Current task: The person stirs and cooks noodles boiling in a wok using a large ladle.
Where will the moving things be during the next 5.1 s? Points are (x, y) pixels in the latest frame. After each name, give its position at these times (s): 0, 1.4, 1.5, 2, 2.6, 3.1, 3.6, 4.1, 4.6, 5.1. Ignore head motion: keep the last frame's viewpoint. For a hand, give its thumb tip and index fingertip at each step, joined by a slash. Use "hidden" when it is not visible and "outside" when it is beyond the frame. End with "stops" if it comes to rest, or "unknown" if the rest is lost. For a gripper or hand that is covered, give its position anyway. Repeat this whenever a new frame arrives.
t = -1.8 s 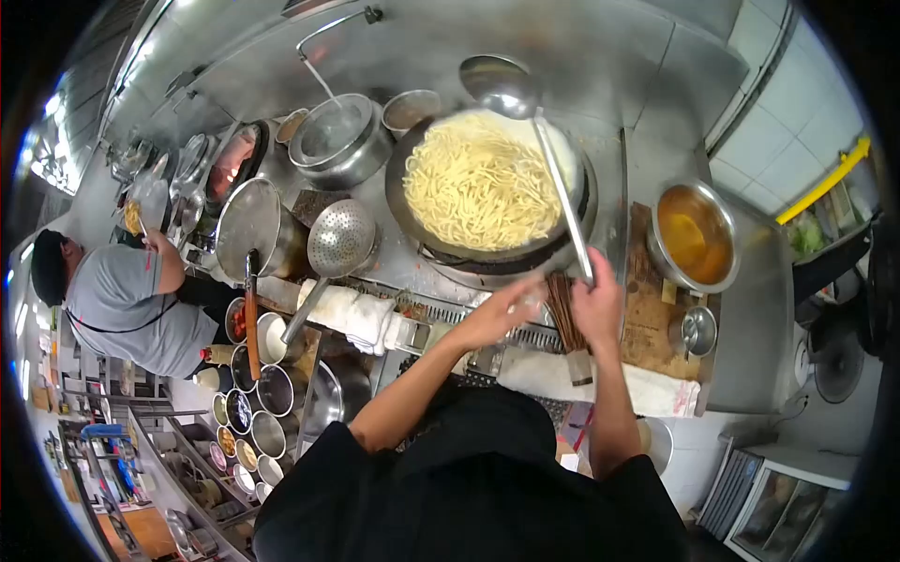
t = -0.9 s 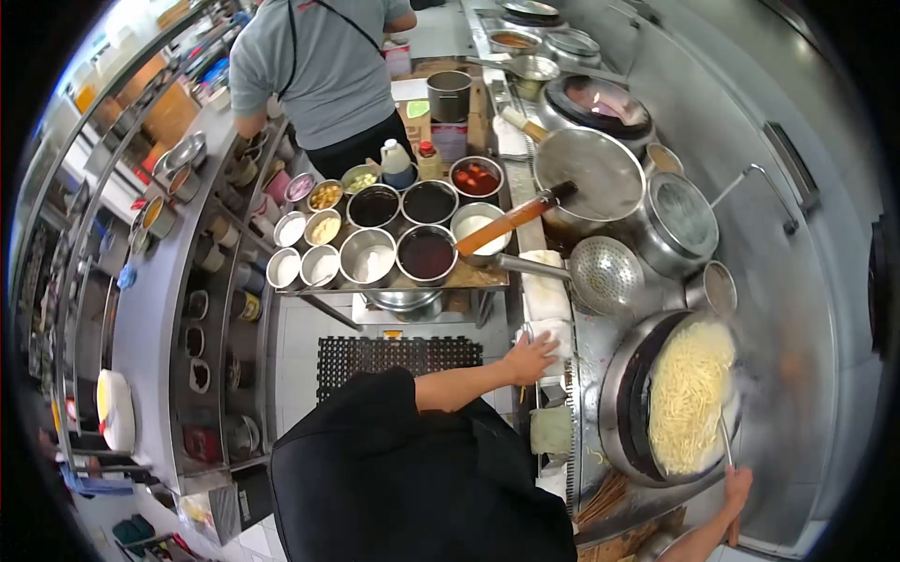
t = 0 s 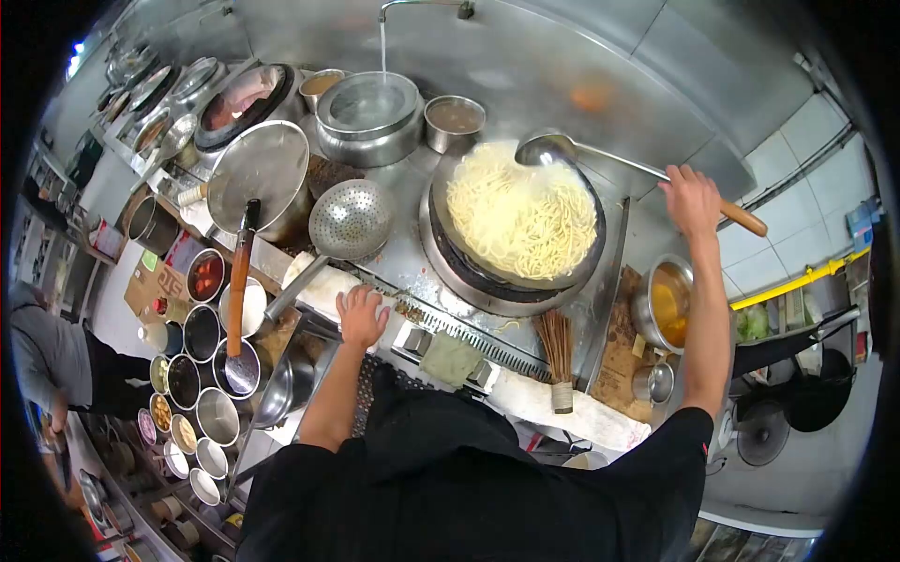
long steel ladle with wooden handle: (636, 166) (651, 182) (662, 167) (616, 191) (622, 204) (636, 158) (608, 186) (603, 202) (629, 171) (626, 195)
right hand: (661, 191)/(672, 183) (673, 199)/(683, 189) (681, 182)/(688, 175) (630, 209)/(642, 206) (642, 213)/(656, 208) (652, 170)/(661, 161) (616, 198)/(627, 195) (613, 209)/(627, 203) (647, 184)/(661, 179) (638, 213)/(647, 208)

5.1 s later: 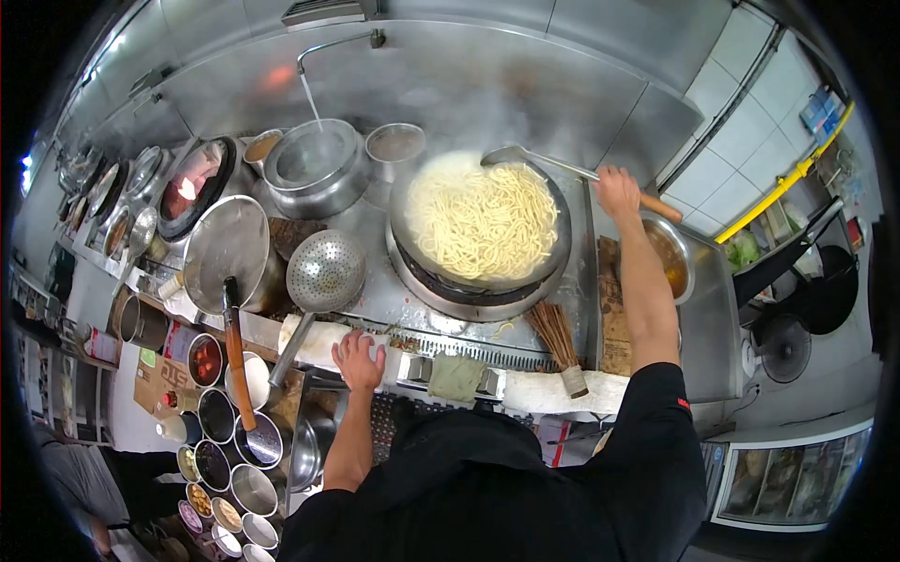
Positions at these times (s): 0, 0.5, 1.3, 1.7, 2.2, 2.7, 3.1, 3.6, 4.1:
long steel ladle with wooden handle: (577, 170) (581, 197) (579, 130) (565, 171) (570, 195) (597, 174) (603, 166) (588, 212) (610, 186)
right hand: (593, 184)/(601, 176) (597, 204)/(611, 196) (602, 141)/(607, 128) (582, 184)/(591, 177) (588, 201)/(603, 203) (626, 184)/(631, 171) (623, 176)/(624, 169) (604, 222)/(611, 213) (631, 180)/(645, 175)

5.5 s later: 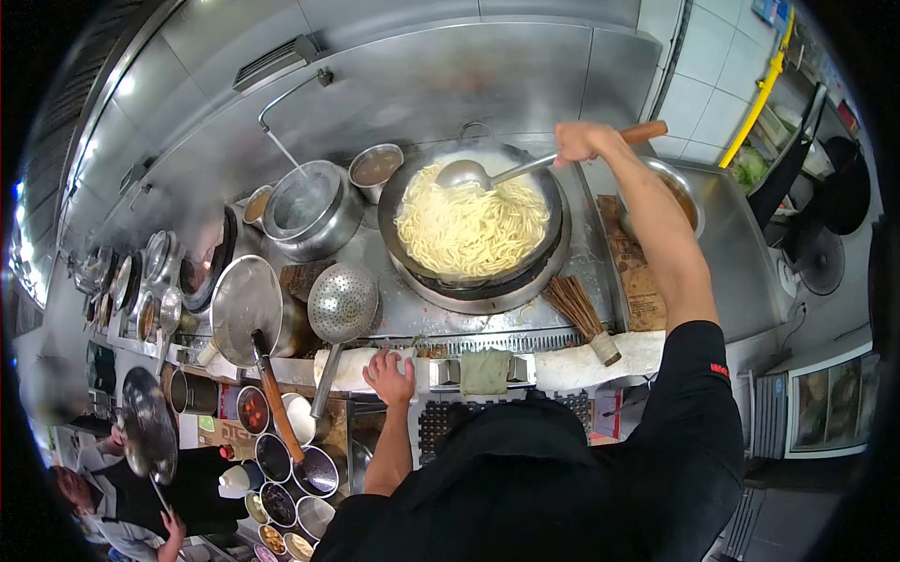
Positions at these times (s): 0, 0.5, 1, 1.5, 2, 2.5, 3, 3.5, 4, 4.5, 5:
long steel ladle with wooden handle: (546, 160) (529, 101) (512, 153) (514, 154) (510, 117) (536, 133) (557, 165) (565, 134) (568, 129) (589, 176) (595, 162)
right hand: (564, 168)/(574, 158) (557, 97)/(550, 94) (532, 158)/(535, 149) (529, 155)/(537, 142) (536, 114)/(537, 100) (556, 141)/(565, 132) (572, 165)/(583, 154) (590, 137)/(595, 119) (585, 127)/(590, 121) (610, 179)/(622, 174) (622, 161)/(634, 154)

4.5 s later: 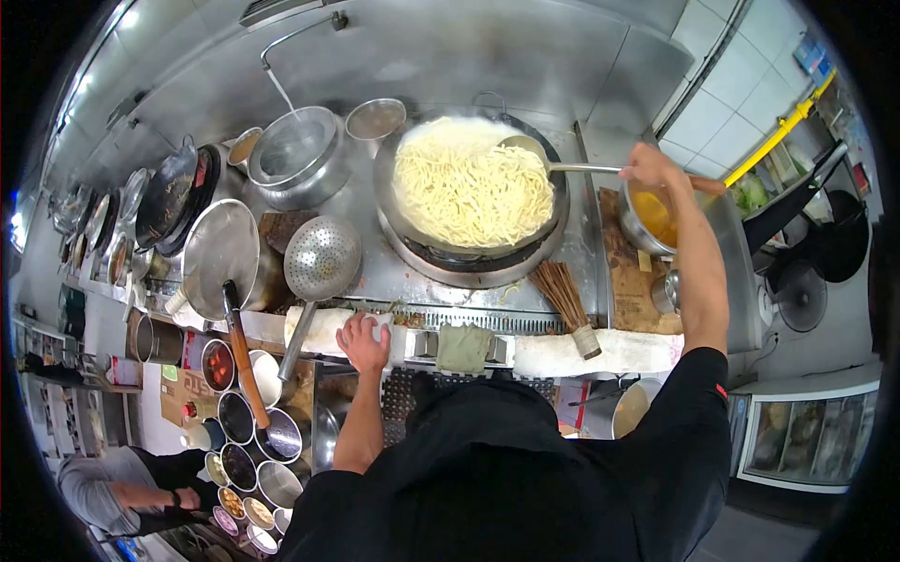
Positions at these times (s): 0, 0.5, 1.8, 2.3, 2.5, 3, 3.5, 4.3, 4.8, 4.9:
long steel ladle with wooden handle: (602, 169) (616, 157) (543, 138) (547, 107) (553, 70) (560, 131) (561, 137) (536, 102) (539, 153) (538, 147)
right hand: (623, 175)/(636, 173) (644, 162)/(657, 158) (564, 144)/(579, 138) (573, 110)/(582, 99) (577, 73)/(580, 62) (581, 144)/(592, 139) (579, 140)/(591, 129) (557, 108)/(560, 101) (547, 149)/(556, 139) (553, 146)/(562, 137)

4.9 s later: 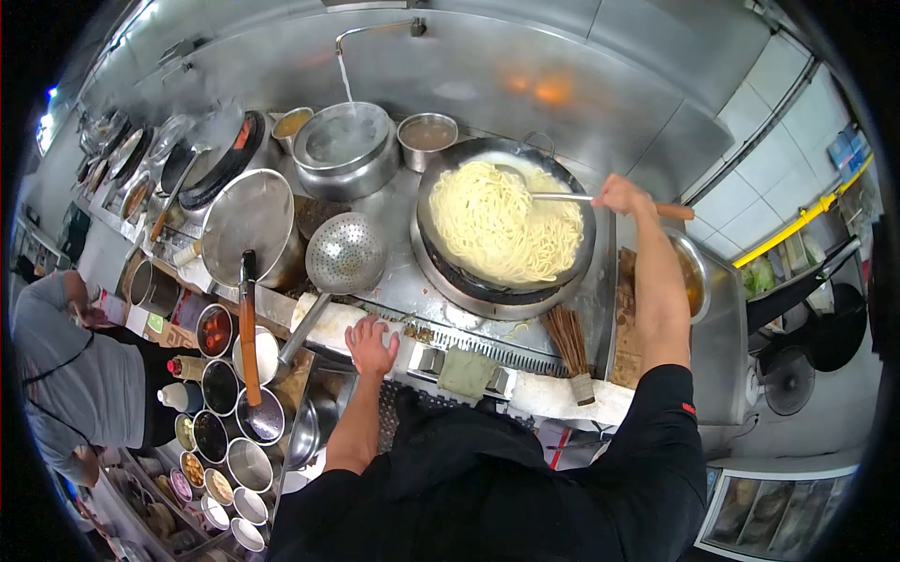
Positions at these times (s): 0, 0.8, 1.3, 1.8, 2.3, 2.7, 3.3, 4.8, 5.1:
long steel ladle with wooden handle: (579, 198) (614, 151) (603, 176) (614, 206) (628, 180) (606, 135) (588, 206) (566, 189) (561, 182)
right hand: (594, 200)/(603, 194) (639, 158)/(643, 148) (624, 186)/(627, 178) (630, 214)/(641, 208) (646, 181)/(657, 173) (625, 149)/(631, 138) (594, 210)/(607, 203) (579, 194)/(589, 187) (580, 184)/(592, 178)

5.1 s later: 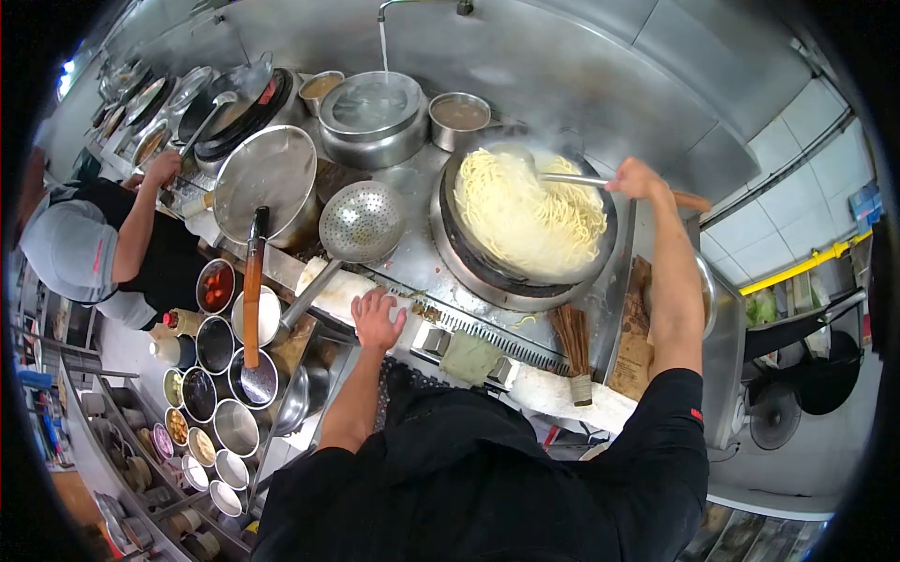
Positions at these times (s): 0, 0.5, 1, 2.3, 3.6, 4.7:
long steel ladle with wooden handle: (591, 181) (624, 157) (625, 166) (661, 159) (659, 204) (622, 217)
right hand: (609, 187)/(621, 182) (652, 169)/(658, 156) (642, 181)/(649, 176) (685, 177)/(690, 169) (679, 217)/(691, 208) (631, 221)/(648, 219)

